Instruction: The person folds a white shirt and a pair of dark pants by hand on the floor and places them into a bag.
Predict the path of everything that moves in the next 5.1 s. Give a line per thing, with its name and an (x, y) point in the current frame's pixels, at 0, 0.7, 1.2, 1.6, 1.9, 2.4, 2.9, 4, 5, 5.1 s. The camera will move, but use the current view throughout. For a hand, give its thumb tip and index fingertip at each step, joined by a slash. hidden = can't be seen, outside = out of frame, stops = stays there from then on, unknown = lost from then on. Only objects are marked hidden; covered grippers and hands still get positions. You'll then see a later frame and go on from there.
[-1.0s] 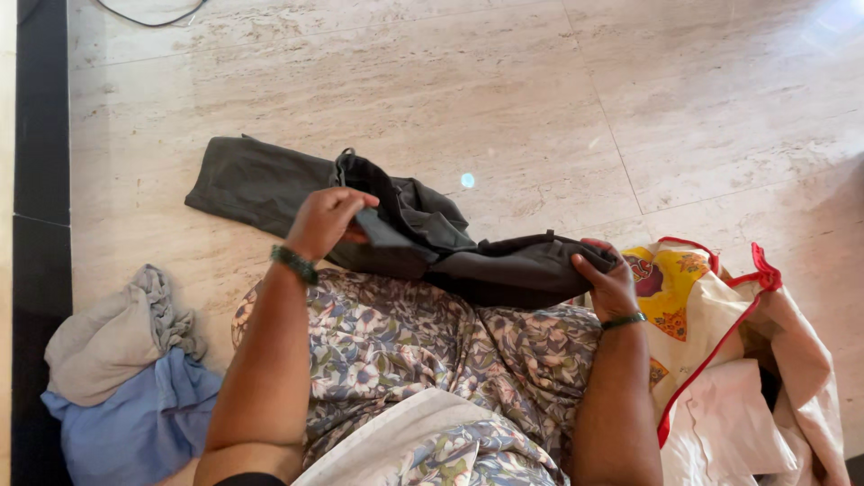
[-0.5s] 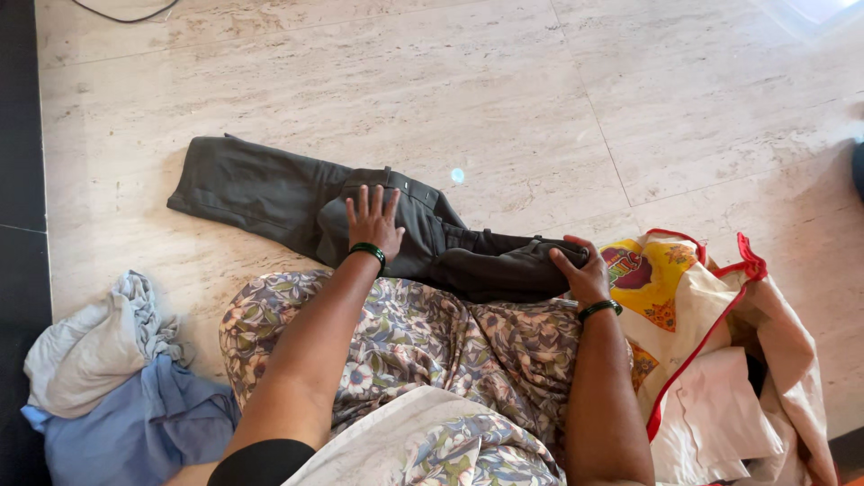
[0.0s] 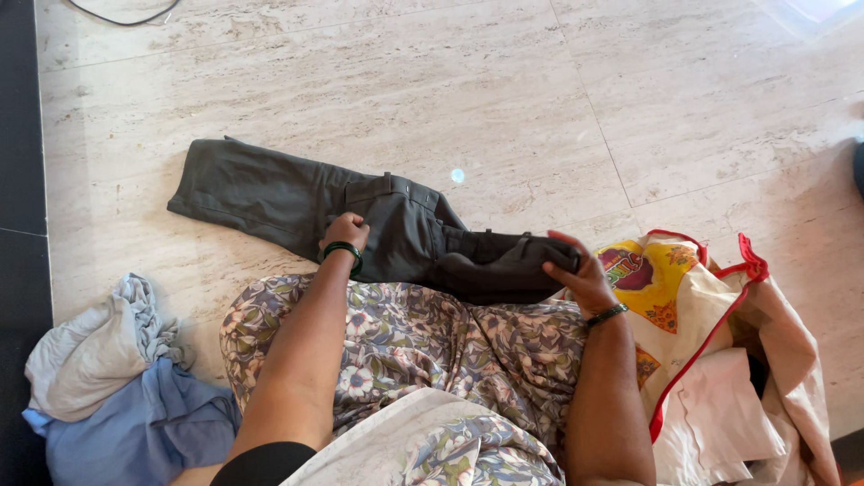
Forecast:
dark grey pants: (391, 229) (397, 231) (387, 222) (381, 221) (379, 218) (380, 218) (373, 215) (375, 213) stops
left hand: (370, 223)/(359, 218) (380, 217)/(381, 193) (397, 258)/(421, 231) (417, 260)/(430, 242) (435, 257)/(434, 255) (439, 229)/(458, 214) (454, 218)/(450, 214) (454, 227)/(456, 218) (431, 122)/(447, 83) (439, 128)/(452, 91)
right hand: (545, 266)/(554, 231) (562, 269)/(582, 235) (500, 286)/(506, 267) (483, 281)/(489, 265) (497, 280)/(486, 278) (487, 246)/(488, 237) (479, 232)/(479, 234) (470, 239)/(474, 226) (493, 243)/(489, 222) (475, 254)/(481, 225)

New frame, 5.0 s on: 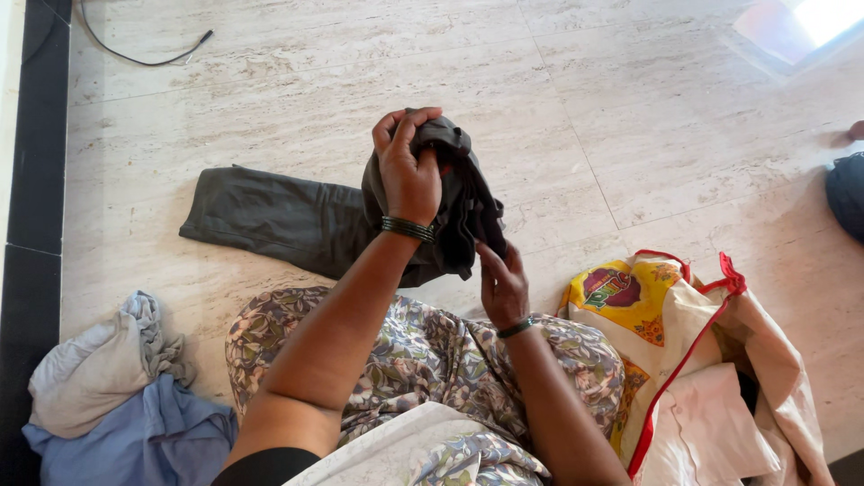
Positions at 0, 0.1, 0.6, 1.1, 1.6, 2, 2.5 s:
dark grey pants: (378, 223) (378, 226) (405, 232) (373, 239) (383, 247) stops
left hand: (425, 149)/(438, 116) (432, 154)/(442, 122) (404, 163)/(415, 141) (477, 251)/(470, 196) (466, 252)/(475, 239) (484, 271)/(497, 263) (472, 226)/(482, 214)
right hand: (484, 260)/(479, 241) (467, 271)/(472, 244) (502, 250)/(519, 235) (507, 247)/(534, 214) (491, 269)/(497, 232) (524, 239)/(527, 225) (531, 235)/(555, 211)

